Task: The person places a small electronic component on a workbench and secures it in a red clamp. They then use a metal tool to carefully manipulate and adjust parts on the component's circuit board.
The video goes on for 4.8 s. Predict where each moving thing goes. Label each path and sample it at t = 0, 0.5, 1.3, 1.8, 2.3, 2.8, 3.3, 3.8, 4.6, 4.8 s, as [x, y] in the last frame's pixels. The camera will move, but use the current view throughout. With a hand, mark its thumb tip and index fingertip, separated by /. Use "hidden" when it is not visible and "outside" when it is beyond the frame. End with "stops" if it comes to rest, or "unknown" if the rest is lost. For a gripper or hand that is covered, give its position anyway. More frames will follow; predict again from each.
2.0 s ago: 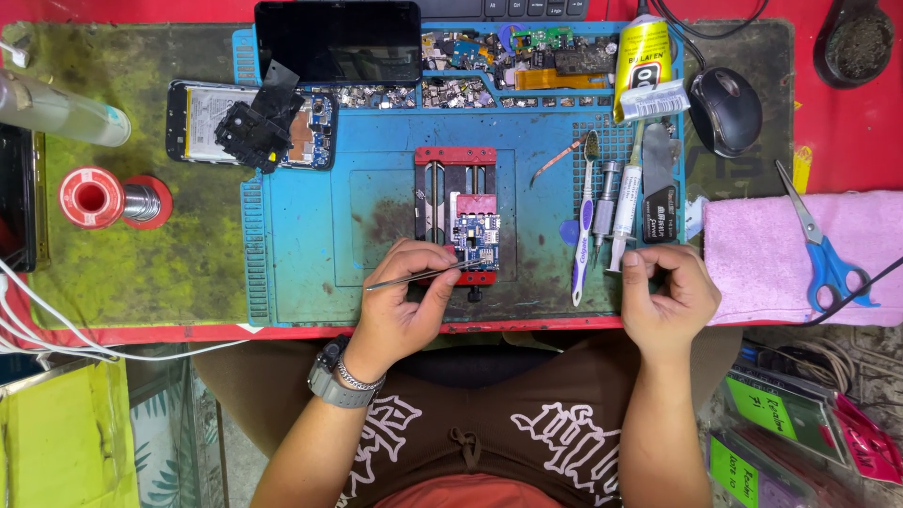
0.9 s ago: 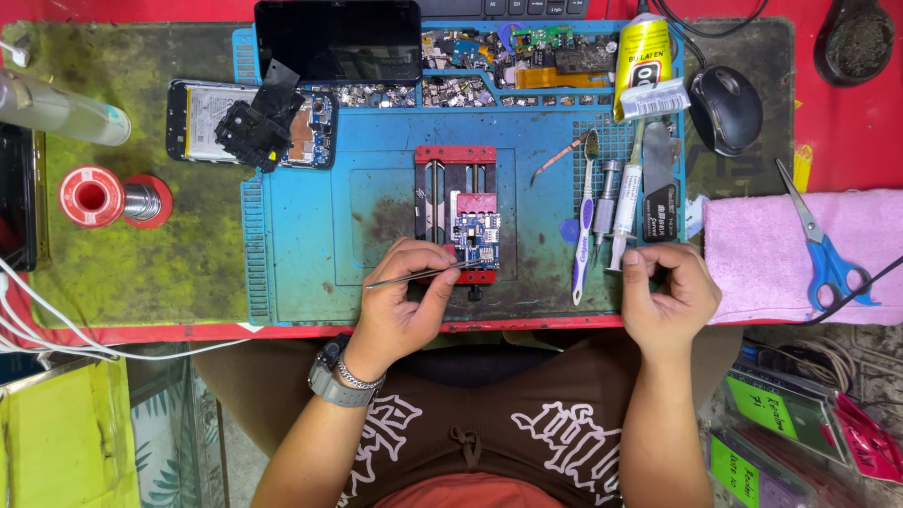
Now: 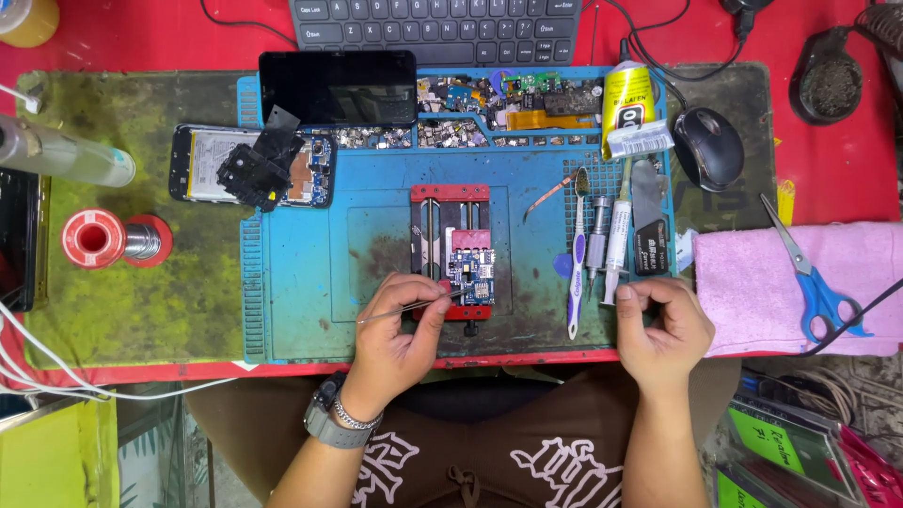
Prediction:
thin metal tweezers: [408, 308] [408, 306] [413, 300] [416, 301] [430, 303] [430, 305] [416, 302] [408, 299] stops
left hand: [445, 295]/[438, 296] [443, 293]/[437, 294] [444, 289]/[435, 291] [457, 293]/[446, 291] [467, 294]/[459, 293] [465, 294]/[458, 295] [456, 292]/[448, 292] [444, 289]/[436, 291] stops

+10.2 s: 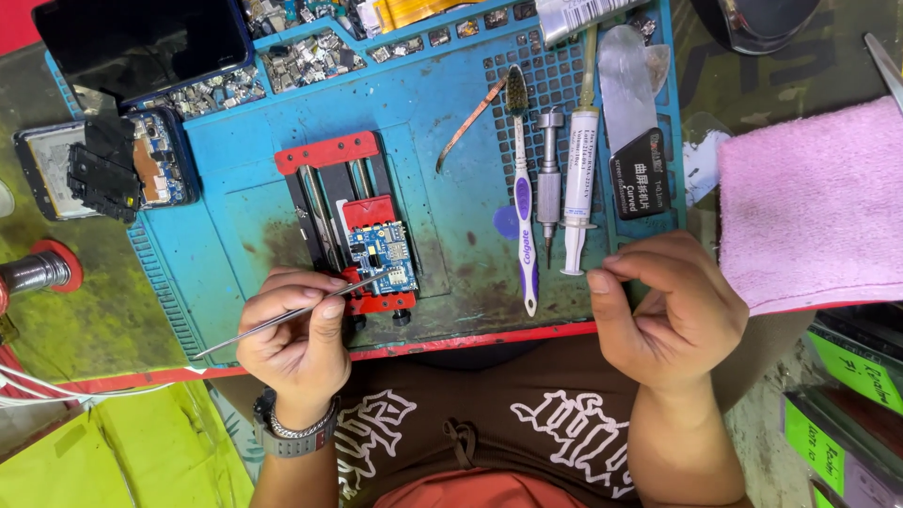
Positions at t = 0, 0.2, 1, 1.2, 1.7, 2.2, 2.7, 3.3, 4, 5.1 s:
thin metal tweezers: [289, 315] [288, 315] [288, 317] [288, 317] [284, 317] [280, 321] [280, 319] [283, 317] [287, 308] [270, 315]
left hand: [333, 299]/[313, 301] [333, 300]/[313, 301] [331, 300]/[314, 302] [331, 301]/[313, 302] [330, 301]/[312, 302] [330, 304]/[313, 306] [328, 302]/[313, 304] [324, 304]/[311, 306] [329, 296]/[313, 295] [311, 299]/[298, 301]

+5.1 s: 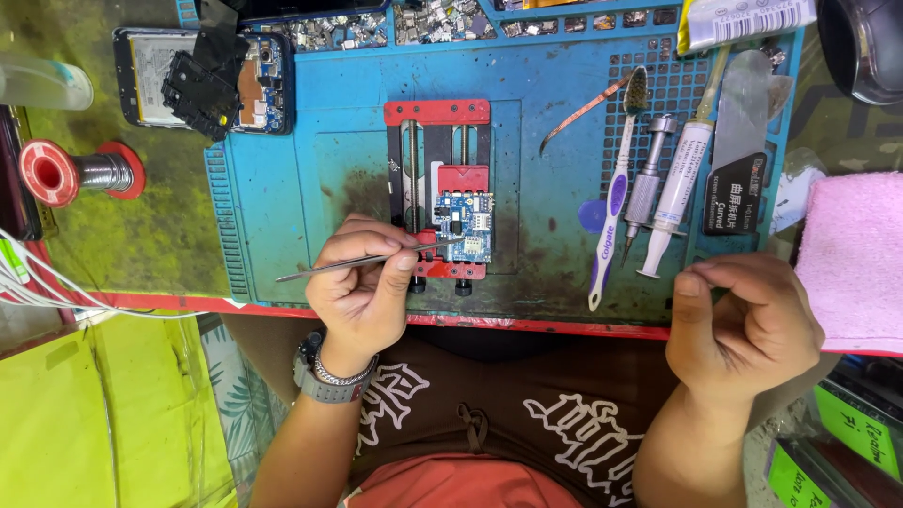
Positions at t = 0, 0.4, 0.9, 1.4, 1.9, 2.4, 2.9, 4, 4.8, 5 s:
thin metal tweezers: [367, 260] [365, 259] [366, 257] [378, 261] [376, 261] [389, 271] [389, 271] [388, 267] [387, 266] [368, 262]
left hand: [408, 253]/[395, 252] [408, 252]/[395, 252] [407, 249]/[394, 249] [419, 255]/[404, 253] [418, 258]/[403, 253] [433, 270]/[419, 264] [434, 268]/[417, 262] [433, 262]/[418, 257] [430, 261]/[415, 256] [415, 256]/[399, 252]

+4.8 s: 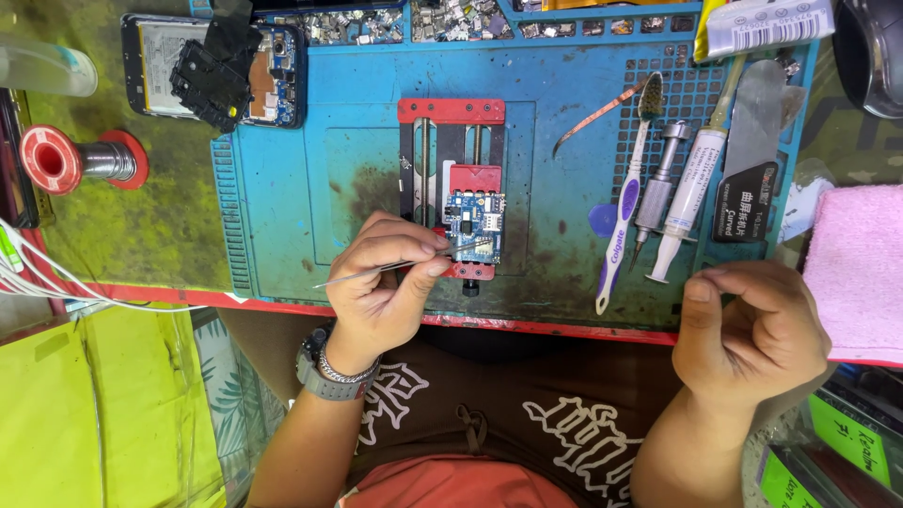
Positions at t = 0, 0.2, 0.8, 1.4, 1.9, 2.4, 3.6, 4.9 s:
thin metal tweezers: [399, 264] [381, 259] [379, 261] [381, 267] [386, 268] [387, 294] [408, 288] [407, 291]
left hand: [443, 259]/[428, 254] [428, 254]/[413, 250] [424, 255]/[412, 251] [430, 265]/[421, 261] [431, 269]/[427, 260] [430, 289]/[442, 272] [441, 288]/[455, 272] [438, 286]/[452, 271]

